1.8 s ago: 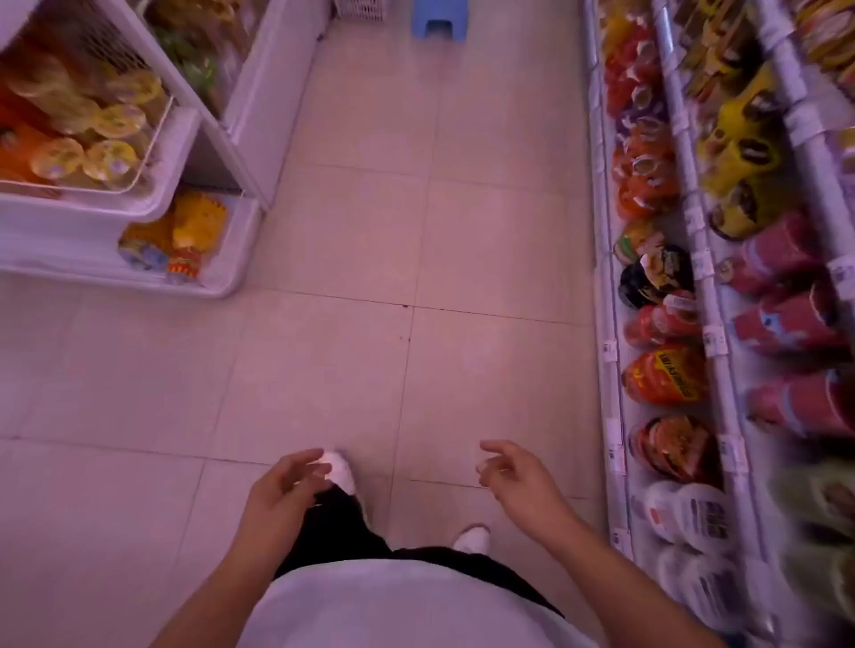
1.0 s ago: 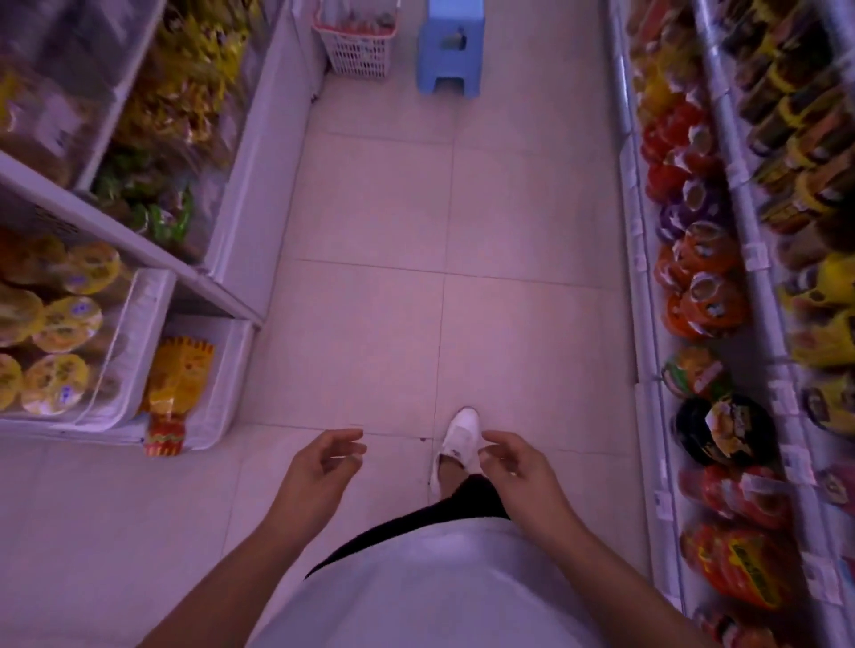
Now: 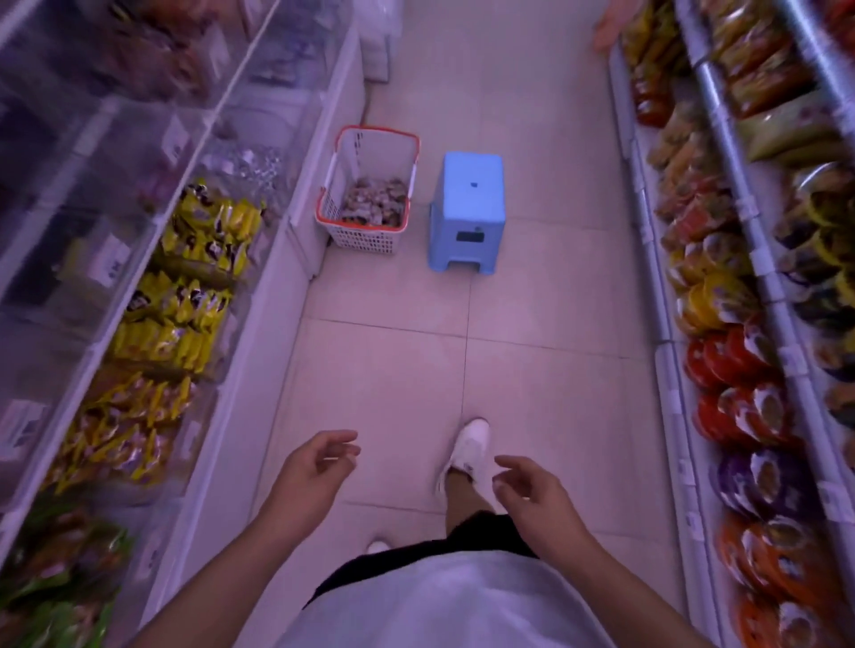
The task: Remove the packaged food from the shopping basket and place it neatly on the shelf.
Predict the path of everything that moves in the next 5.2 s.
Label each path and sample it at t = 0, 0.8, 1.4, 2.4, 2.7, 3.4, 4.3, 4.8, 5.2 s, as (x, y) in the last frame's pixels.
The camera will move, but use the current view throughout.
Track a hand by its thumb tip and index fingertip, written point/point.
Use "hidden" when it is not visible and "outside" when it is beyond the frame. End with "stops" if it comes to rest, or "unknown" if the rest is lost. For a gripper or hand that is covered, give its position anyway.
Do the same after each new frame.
bunch of clear-wrapped brown snacks: hidden hidden hidden hidden hidden hidden (353, 210) (350, 215) (345, 194)
left hand: (350, 462)/(357, 440) (390, 184)/(396, 171) (413, 107)/(414, 97) (345, 119)/(344, 128) (346, 180)/(345, 187) (360, 202)/(342, 203) (349, 214)/(346, 214) (360, 213)/(341, 216) (344, 200)/(338, 193)
right hand: (496, 485)/(490, 461) (491, 190)/(485, 185) (491, 98)/(483, 101) (367, 112)/(363, 121) (361, 163)/(354, 168) (366, 188)/(349, 186) (353, 198)/(354, 199) (348, 216)/(349, 213) (343, 184)/(343, 188)

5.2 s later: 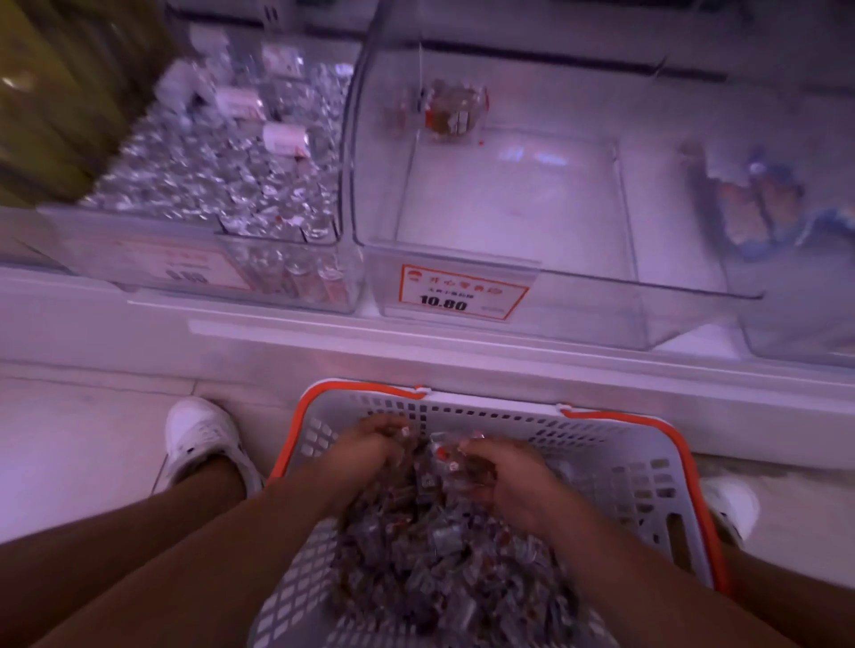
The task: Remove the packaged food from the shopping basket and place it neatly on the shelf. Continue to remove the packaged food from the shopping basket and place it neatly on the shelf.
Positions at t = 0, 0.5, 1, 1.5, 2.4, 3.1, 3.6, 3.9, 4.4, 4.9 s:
bunch of clear-wrapped brown snacks: (430, 457) (491, 423) (516, 357) (489, 333) (456, 133) (450, 144) stops
bunch of clear-wrapped brown snacks: hidden hidden hidden hidden hidden hidden hidden hidden (447, 478) (470, 420)
left hand: (397, 460)/(421, 437) (517, 383)/(493, 316) (561, 283)/(538, 290) (600, 354)/(561, 238) (345, 120)/(348, 79) (332, 112)/(335, 46) (387, 532)/(397, 485) (440, 511)/(434, 465) (440, 471)/(432, 455) (424, 416)/(424, 430)
right hand: (457, 449)/(445, 451) (536, 386)/(505, 373) (541, 322)/(510, 334) (505, 376)/(433, 317) (452, 152)/(451, 96) (480, 132)/(495, 41) (501, 542)/(511, 482) (479, 505)/(492, 452) (442, 478)/(442, 481) (481, 462)/(480, 429)

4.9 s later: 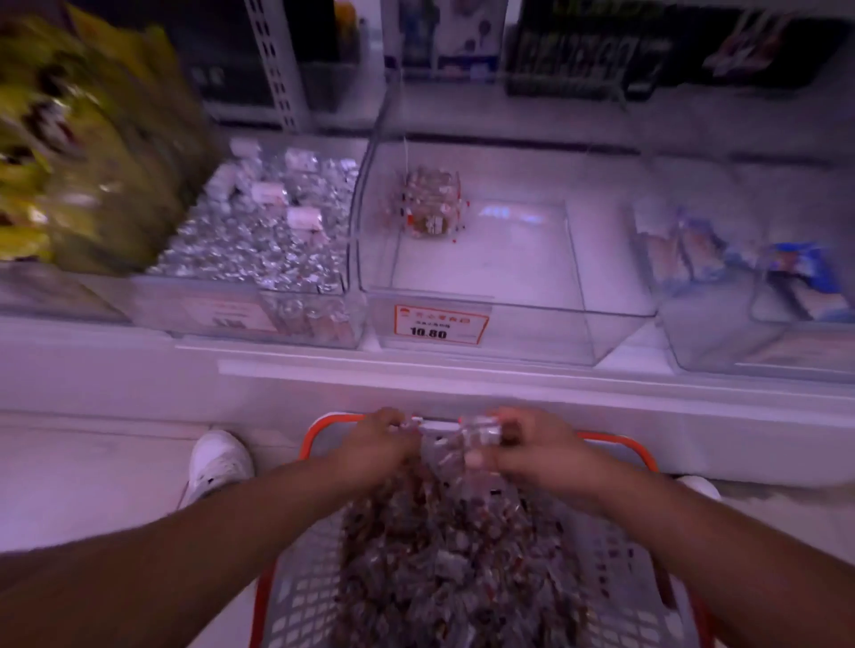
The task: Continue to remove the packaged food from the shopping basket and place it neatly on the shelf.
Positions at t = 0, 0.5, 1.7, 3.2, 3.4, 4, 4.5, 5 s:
bunch of clear-wrapped brown snacks: (454, 436) (446, 437) (443, 406) (446, 174) (418, 218) (427, 230) (419, 232) (429, 239)
left hand: (416, 435)/(417, 447) (440, 358)/(494, 380) (430, 361)/(471, 377) (290, 205)/(312, 181) (318, 227)/(335, 204) (329, 238)/(348, 220) (331, 239)/(348, 220) (341, 260)/(358, 225)
right hand: (463, 467)/(464, 443) (469, 473)/(429, 400) (453, 387)/(431, 369) (446, 194)/(440, 134) (434, 246)/(413, 203) (439, 249)/(443, 196) (425, 253)/(427, 197) (449, 226)/(458, 163)

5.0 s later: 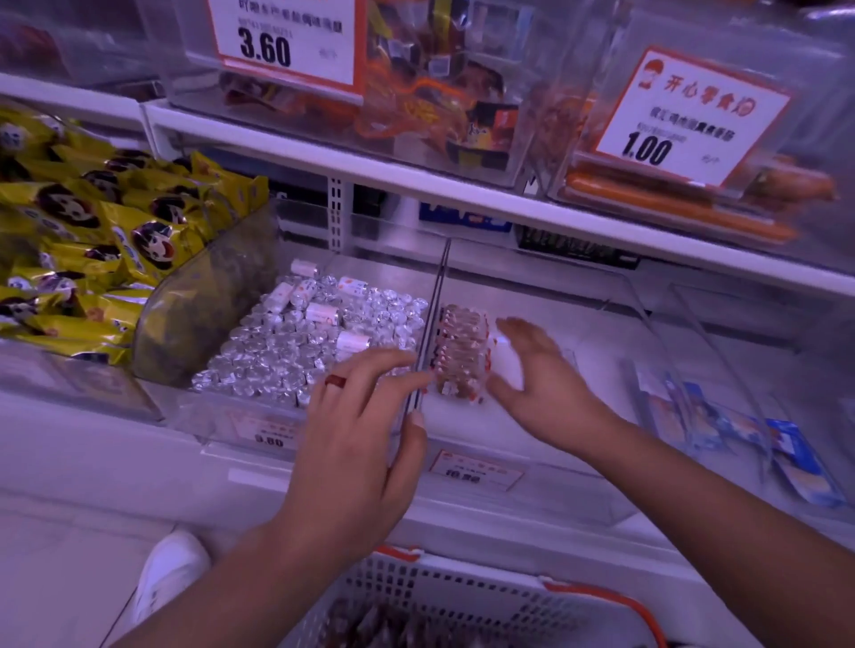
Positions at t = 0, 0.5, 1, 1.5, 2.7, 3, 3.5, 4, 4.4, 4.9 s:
bunch of clear-wrapped brown snacks: hidden hidden outside outside (478, 545) (466, 538) (490, 539) (484, 544) (485, 541) (482, 529)
left hand: (414, 410)/(429, 378) outside/(369, 647) outside outside (505, 557)/(489, 511) (460, 525)/(460, 486) (515, 567)/(492, 500) (510, 546)/(483, 491) (527, 553)/(493, 510) (544, 565)/(517, 500)
right hand: (489, 370)/(500, 315) outside outside outside (509, 548)/(491, 565) (524, 550)/(520, 565) (534, 545)/(512, 553) (521, 556)/(512, 523) (506, 568)/(480, 541) (503, 576)/(482, 519)

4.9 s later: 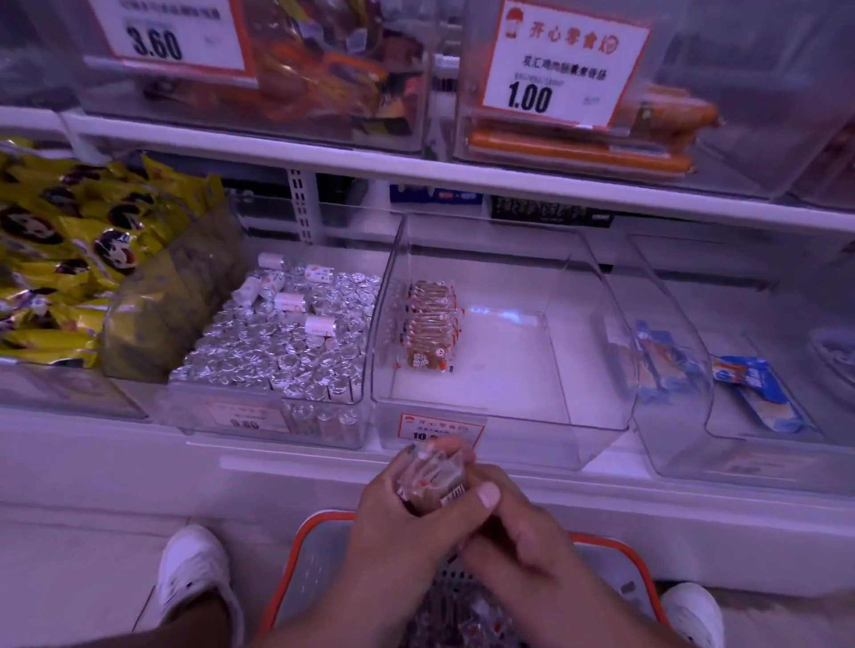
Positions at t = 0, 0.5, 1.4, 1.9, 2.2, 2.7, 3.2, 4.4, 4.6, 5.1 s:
bunch of clear-wrapped brown snacks: (433, 478) (425, 351) (417, 373) stops
bunch of clear-wrapped brown snacks: hidden hidden hidden hidden hidden hidden hidden (472, 544) (493, 537) (472, 493)
left hand: (490, 503)/(470, 451) (327, 338)/(326, 301) (346, 373)/(355, 338) (348, 373)/(358, 339) (348, 377)/(356, 340) (434, 612)/(436, 596) outside (441, 539)/(444, 550) (505, 575)/(505, 555) (469, 513)/(470, 490)
right hand: (452, 517)/(431, 469) (436, 389)/(429, 320) (412, 388)/(409, 326) (441, 290)/(447, 312) (451, 282)/(457, 306) outside (491, 637)/(501, 587) (476, 536)/(467, 507) (489, 526)/(482, 501) (497, 481)/(460, 480)

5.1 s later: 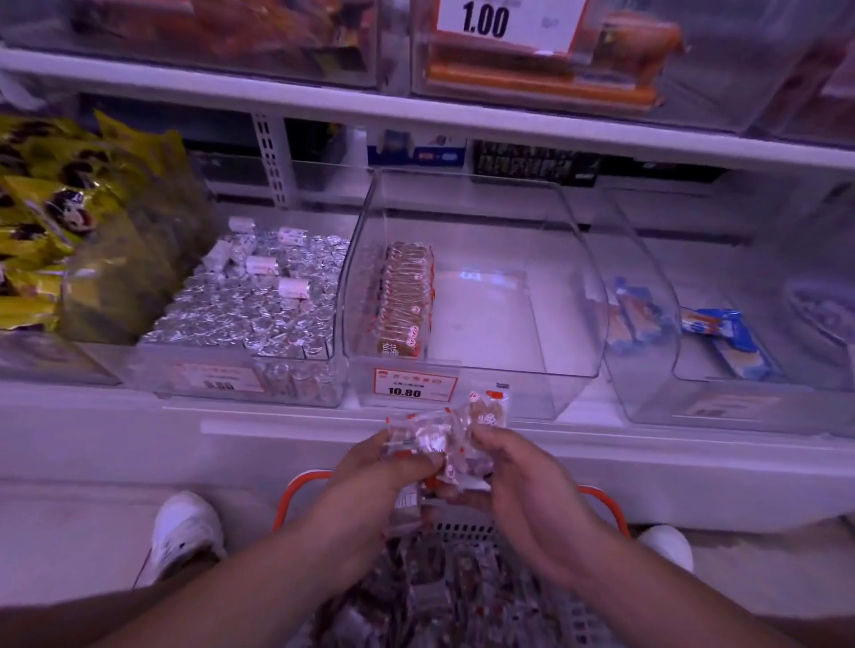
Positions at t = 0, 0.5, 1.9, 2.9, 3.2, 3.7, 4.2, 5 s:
bunch of clear-wrapped brown snacks: (448, 444) (441, 448) (432, 478) (446, 460) (440, 452) (414, 309) (387, 339) (390, 343)
left hand: (444, 462)/(446, 442) (425, 431)/(436, 438) (414, 430)/(455, 452) (409, 447)/(419, 431) (415, 446)/(417, 436) (280, 304)/(294, 280) (267, 303)/(284, 283) (275, 313)/(296, 291)
right hand: (471, 431)/(436, 433) (463, 440)/(456, 402) (451, 450)/(431, 463) (479, 430)/(449, 431) (450, 442)/(435, 428) (398, 327)/(395, 294) (379, 356)/(370, 334) (400, 354)/(390, 346)

